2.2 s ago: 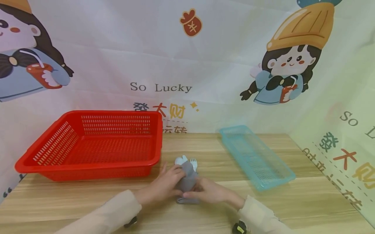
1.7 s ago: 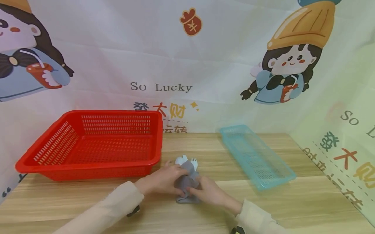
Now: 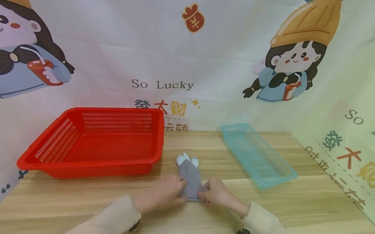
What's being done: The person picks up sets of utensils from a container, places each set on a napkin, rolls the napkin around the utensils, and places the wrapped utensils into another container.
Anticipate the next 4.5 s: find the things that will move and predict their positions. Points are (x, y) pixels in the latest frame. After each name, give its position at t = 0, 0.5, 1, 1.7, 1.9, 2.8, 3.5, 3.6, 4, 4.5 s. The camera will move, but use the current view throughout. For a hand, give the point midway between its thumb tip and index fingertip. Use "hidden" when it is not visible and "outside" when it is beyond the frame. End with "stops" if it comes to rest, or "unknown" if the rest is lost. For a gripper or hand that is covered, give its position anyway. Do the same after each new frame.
gray napkin bundle with white utensils: (190, 178) (190, 178) (192, 177) (193, 177) (192, 177) (191, 177) (191, 168) (192, 163) (196, 147) (199, 142)
right hand: (195, 191) (197, 190) (197, 189) (195, 188) (196, 180) (192, 182) (190, 172) (191, 169) (193, 158) (192, 157)

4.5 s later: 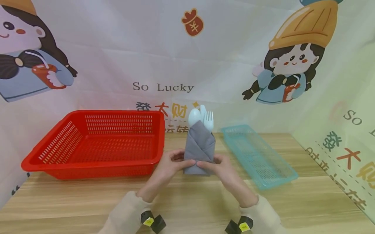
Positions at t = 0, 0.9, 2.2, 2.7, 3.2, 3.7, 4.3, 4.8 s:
gray napkin bundle with white utensils: (199, 143) (190, 145) (184, 143) (184, 143) (188, 143) (183, 143) stops
left hand: (190, 154) (191, 155) (187, 142) (187, 143) (190, 151) (185, 150) stops

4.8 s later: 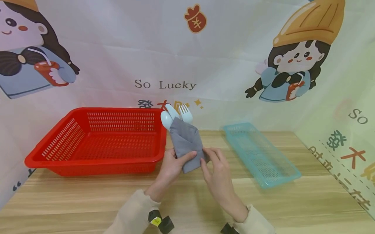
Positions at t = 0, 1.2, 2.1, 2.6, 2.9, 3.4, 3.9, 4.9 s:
gray napkin bundle with white utensils: (185, 140) (186, 140) (185, 141) (183, 142) (183, 143) (183, 143) (183, 142) (170, 137)
left hand: (189, 146) (187, 147) (187, 152) (185, 152) (185, 154) (185, 154) (185, 153) (171, 149)
right hand: (197, 152) (195, 155) (193, 157) (192, 157) (193, 159) (192, 160) (192, 158) (185, 153)

